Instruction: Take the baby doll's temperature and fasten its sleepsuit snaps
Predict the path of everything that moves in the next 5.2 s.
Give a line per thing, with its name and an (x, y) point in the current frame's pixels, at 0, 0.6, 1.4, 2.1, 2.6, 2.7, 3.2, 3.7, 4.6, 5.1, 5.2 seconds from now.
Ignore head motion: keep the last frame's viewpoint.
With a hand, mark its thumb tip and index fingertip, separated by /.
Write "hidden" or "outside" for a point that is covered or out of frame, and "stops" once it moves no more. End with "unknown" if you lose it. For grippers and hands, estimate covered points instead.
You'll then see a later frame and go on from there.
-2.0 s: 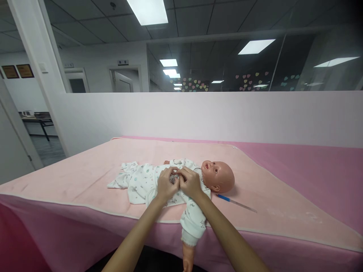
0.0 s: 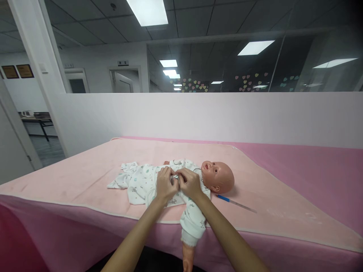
left hand: (174, 179)/(174, 178) (173, 180)/(174, 179) (175, 181)/(176, 181) (177, 179)/(178, 182) (165, 183)/(161, 191) (163, 183)/(161, 188) (165, 184)/(165, 182) (164, 184)/(163, 184) stops
right hand: (181, 176)/(175, 175) (182, 176)/(176, 175) (183, 179)/(176, 176) (184, 177)/(176, 174) (185, 176)/(178, 173) (182, 177)/(175, 175) (169, 182)/(167, 183) (168, 182)/(166, 183) stops

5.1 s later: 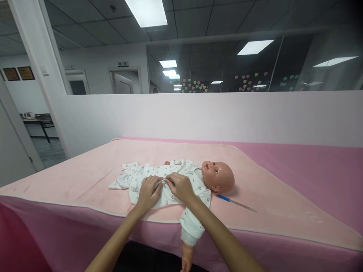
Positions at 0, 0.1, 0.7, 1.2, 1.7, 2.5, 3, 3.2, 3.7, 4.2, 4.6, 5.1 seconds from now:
thermometer in clear case with blue cap: (235, 202) (235, 202) (235, 202) (235, 202) (235, 202) (235, 202) (235, 202) (235, 202) (234, 203) (240, 195) (241, 196) (234, 168)
left hand: (163, 183)/(166, 183) (163, 183)/(165, 183) (154, 178)/(150, 183) (165, 184)/(166, 180) (165, 184)/(164, 185) (164, 183)/(164, 185) (161, 182)/(161, 184) (160, 182)/(161, 182) (160, 182)/(162, 185) stops
right hand: (167, 180)/(166, 181) (167, 180)/(167, 181) (168, 179)/(167, 180) (168, 180)/(167, 181) (168, 180)/(167, 181) (172, 178)/(170, 179) (228, 194)/(227, 190) (228, 201)/(226, 197) (245, 206)/(242, 206) (240, 185)/(243, 184) (239, 195)/(240, 203) (232, 159)/(230, 169)

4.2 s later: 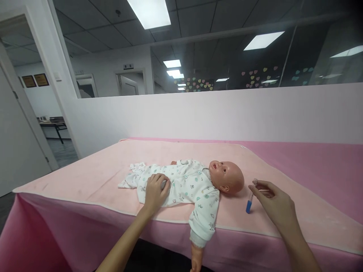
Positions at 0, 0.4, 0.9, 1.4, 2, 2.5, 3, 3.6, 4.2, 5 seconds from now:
thermometer in clear case with blue cap: (252, 196) (254, 197) (247, 167) (204, 152) (218, 129) (213, 128) (224, 156) (236, 186) (237, 207) (239, 205)
left hand: (169, 181)/(170, 184) (168, 181)/(170, 184) (169, 181)/(170, 184) (169, 181)/(170, 184) (169, 181)/(170, 184) (168, 181)/(170, 184) (169, 182)/(170, 184) (168, 181)/(166, 183) (202, 173)/(202, 171) (196, 172)/(197, 171)
right hand: (251, 186)/(253, 184) (249, 195)/(250, 204) (241, 158)/(240, 168) (199, 141)/(198, 150) (201, 134)/(198, 148) (195, 135)/(192, 147) (193, 138)/(198, 154) (235, 179)/(235, 185) (243, 203)/(236, 198) (200, 174)/(192, 167)

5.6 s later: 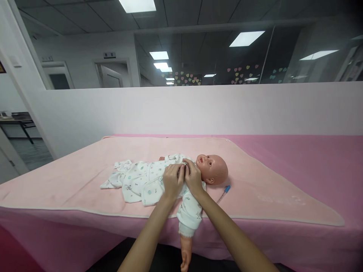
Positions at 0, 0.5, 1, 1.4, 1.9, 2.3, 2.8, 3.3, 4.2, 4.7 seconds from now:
left hand: (183, 168)/(185, 168) (172, 173)/(175, 170) (172, 175)/(175, 174) (173, 172)/(175, 170) (175, 173)/(176, 170) (175, 172)/(176, 168) (175, 171)/(177, 168) (175, 171)/(174, 169) (157, 179)/(160, 179) (162, 179)/(163, 176)
right hand: (188, 167)/(182, 161) (191, 166)/(185, 162) (188, 168)/(183, 165) (179, 172)/(176, 172) (179, 170)/(177, 172) stops

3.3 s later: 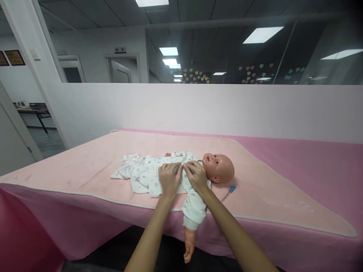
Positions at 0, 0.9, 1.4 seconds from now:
left hand: (181, 167)/(181, 165) (164, 173)/(167, 173) (169, 173)/(170, 171)

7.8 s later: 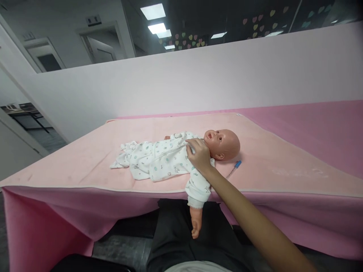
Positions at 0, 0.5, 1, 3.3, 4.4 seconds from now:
right hand: (190, 146)/(184, 143) (231, 179)/(218, 177) (234, 172)/(221, 170) (230, 129)/(223, 132) (235, 128)/(228, 127)

